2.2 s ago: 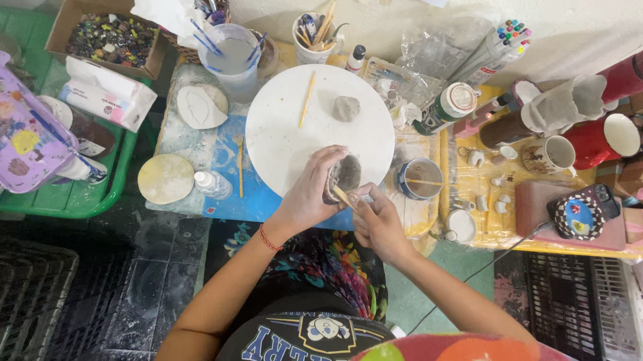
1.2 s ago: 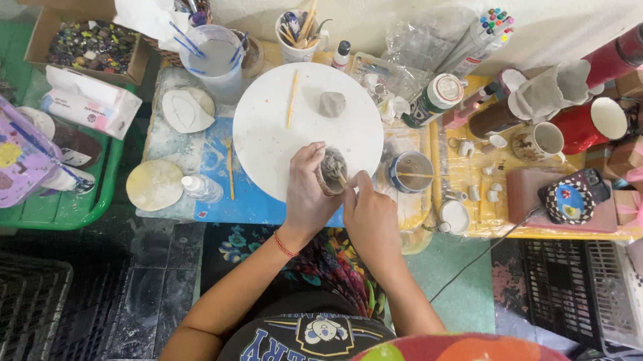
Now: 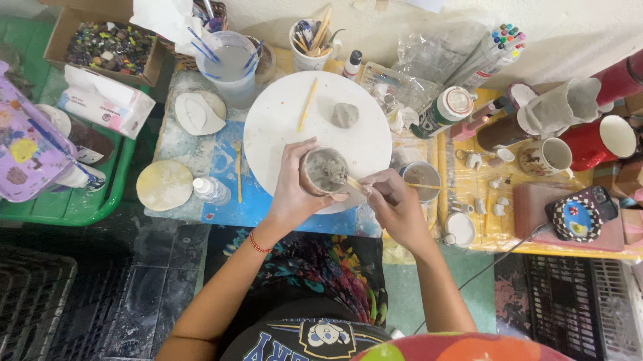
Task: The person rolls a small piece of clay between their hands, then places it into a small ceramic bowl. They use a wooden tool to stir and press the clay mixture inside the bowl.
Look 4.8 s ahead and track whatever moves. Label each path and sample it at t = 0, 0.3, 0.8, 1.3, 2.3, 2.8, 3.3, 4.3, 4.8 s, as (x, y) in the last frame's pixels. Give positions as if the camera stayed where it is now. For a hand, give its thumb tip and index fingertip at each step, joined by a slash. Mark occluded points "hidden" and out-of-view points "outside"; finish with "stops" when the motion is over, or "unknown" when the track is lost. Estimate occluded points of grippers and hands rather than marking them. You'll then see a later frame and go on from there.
flat wooden sculpting tool: (362, 188) (366, 185) (327, 198) (331, 199) (353, 205) (366, 209) (357, 206) (384, 190) (381, 190)
left hand: (343, 199)/(316, 145) (344, 204)/(314, 129) (284, 137)/(299, 171) (298, 127)/(295, 166) (366, 182)/(355, 179) (361, 195)/(364, 183) (333, 178)/(327, 193) (292, 129)/(292, 163) (279, 130)/(281, 157)
right hand: (371, 192)/(367, 186) (373, 188)/(367, 175) (335, 214)/(335, 206) (334, 210)/(334, 203) (359, 209)/(365, 197) (378, 224)/(384, 212) (378, 219)/(371, 207) (399, 199)/(388, 199) (391, 199)/(387, 185)

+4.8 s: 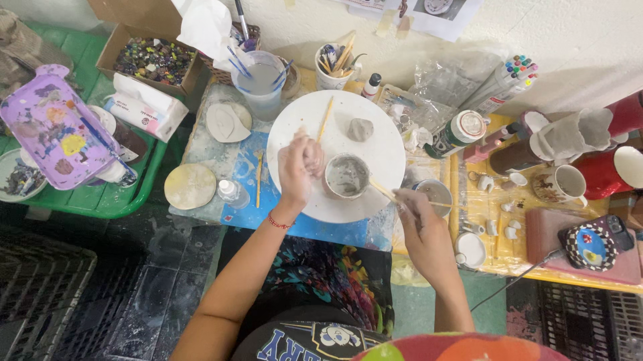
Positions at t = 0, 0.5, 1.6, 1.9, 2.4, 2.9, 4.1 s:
flat wooden sculpting tool: (394, 200) (398, 198) (390, 199) (375, 196) (367, 192) (366, 201) (376, 199)
left hand: (302, 138)/(302, 163) (354, 211)/(338, 153) (347, 216)/(353, 164) (343, 216)/(352, 165) (341, 215)/(352, 161) (344, 218)/(352, 160) (347, 214)/(349, 160)
right hand: (403, 208)/(400, 196) (404, 209)/(404, 195) (380, 197)/(384, 191) (390, 210)/(367, 188) (375, 203)/(358, 183) (380, 206)/(360, 192) (370, 201)/(365, 189)

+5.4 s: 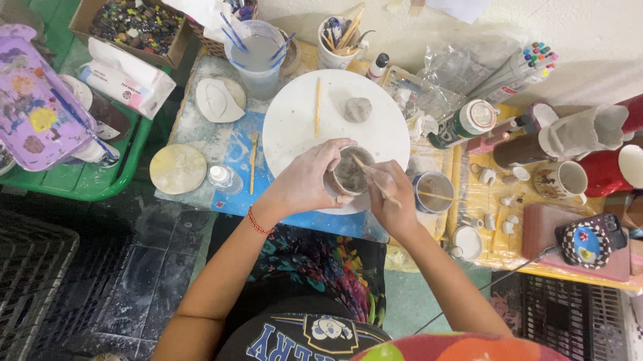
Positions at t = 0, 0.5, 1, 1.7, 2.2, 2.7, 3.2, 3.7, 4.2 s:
small ceramic bowl with clay: (350, 171) (349, 169) (349, 168) (349, 167) (348, 168) (349, 170) (359, 177) (364, 181) (366, 184)
flat wooden sculpting tool: (377, 182) (377, 164) (379, 174) (379, 161) (369, 144) (366, 159) (403, 186) (394, 201) (400, 201)
left hand: (347, 201)/(352, 142) (347, 201)/(353, 142) (348, 199)/(347, 146) (349, 200)/(339, 159) (352, 199)/(340, 154) (354, 199)/(341, 159) (346, 206)/(357, 156) (354, 208)/(368, 154) (351, 207)/(369, 160)
right hand: (368, 178)/(367, 169) (368, 165)/(367, 157) (373, 172)/(373, 165) (374, 160)/(379, 157) (364, 149)/(368, 149) (359, 166)/(354, 159) (392, 185)/(394, 177) (384, 202)/(388, 194) (389, 199)/(393, 191)

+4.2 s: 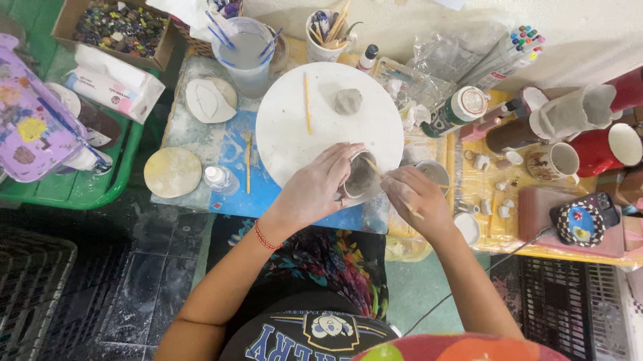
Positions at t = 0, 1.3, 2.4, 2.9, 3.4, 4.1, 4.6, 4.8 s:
small ceramic bowl with clay: (360, 175) (371, 177) (378, 176) (379, 174) (379, 175) (376, 175) (372, 175) (366, 176)
flat wooden sculpting tool: (394, 191) (399, 200) (407, 202) (397, 213) (396, 217) (398, 204) (395, 210) (393, 194)
left hand: (346, 200)/(360, 151) (352, 189)/(369, 160) (361, 186)/(375, 164) (364, 186)/(376, 167) (361, 190)/(380, 161) (362, 186)/(375, 162) (353, 187)/(373, 156) (345, 194)/(371, 153)
right hand: (384, 189)/(386, 181) (393, 204)/(396, 196) (400, 206)/(404, 196) (388, 216)/(392, 207) (387, 211)/(387, 205) (396, 211)/(395, 198) (386, 210)/(388, 199) (385, 196)/(391, 186)

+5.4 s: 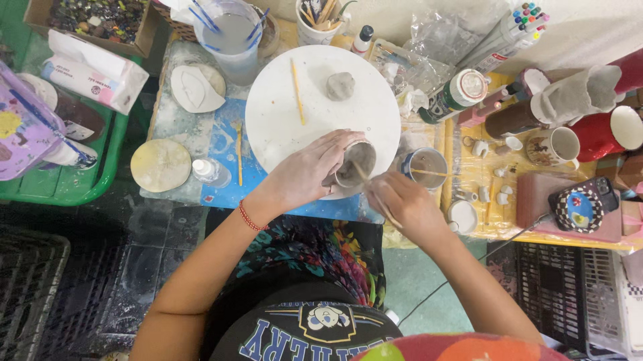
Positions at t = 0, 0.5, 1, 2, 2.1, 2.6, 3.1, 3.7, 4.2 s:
small ceramic bowl with clay: (354, 164) (352, 165) (347, 164) (338, 163) (340, 163) (340, 163) (341, 161) (338, 155) (340, 160)
flat wooden sculpting tool: (377, 195) (372, 198) (374, 192) (354, 190) (344, 197) (340, 201) (341, 203) (333, 181) (338, 198)
left hand: (332, 184)/(361, 134) (329, 186)/(358, 136) (328, 191)/(351, 135) (321, 192)/(337, 141) (325, 191)/(332, 146) (325, 196)/(343, 136) (326, 194)/(341, 133) (319, 191)/(335, 129) (321, 194)/(340, 132)
right hand: (368, 195)/(374, 189) (365, 201)/(369, 191) (366, 195)/(365, 183) (352, 200)/(342, 179) (346, 206)/(332, 188) (331, 204)/(332, 190) (333, 204)/(333, 195) (323, 175)/(326, 168) (329, 203)/(330, 192)

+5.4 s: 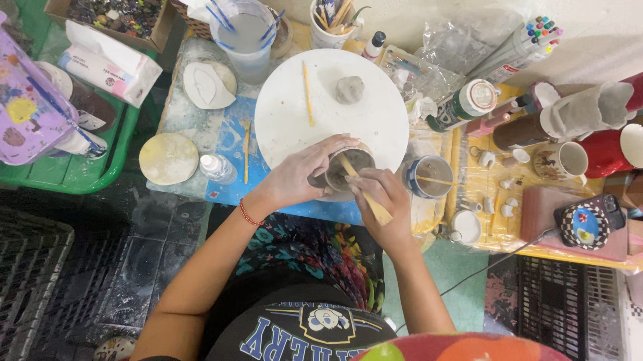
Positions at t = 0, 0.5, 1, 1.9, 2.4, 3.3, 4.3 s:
small ceramic bowl with clay: (349, 168) (348, 168) (351, 169) (355, 171) (360, 166) (369, 172) (371, 168)
flat wooden sculpting tool: (366, 191) (364, 199) (374, 199) (378, 208) (374, 212) (403, 203) (375, 213)
left hand: (326, 194)/(351, 140) (334, 194)/(352, 140) (336, 197)/(355, 143) (339, 191)/(358, 144) (344, 193)/(359, 144) (349, 180)/(369, 158) (352, 178)/(366, 154)
right hand: (353, 188)/(354, 181) (351, 195)/(354, 189) (362, 193)/(367, 191) (369, 197)/(373, 195) (366, 199)/(364, 191) (402, 189)/(394, 195) (381, 200)/(369, 200)

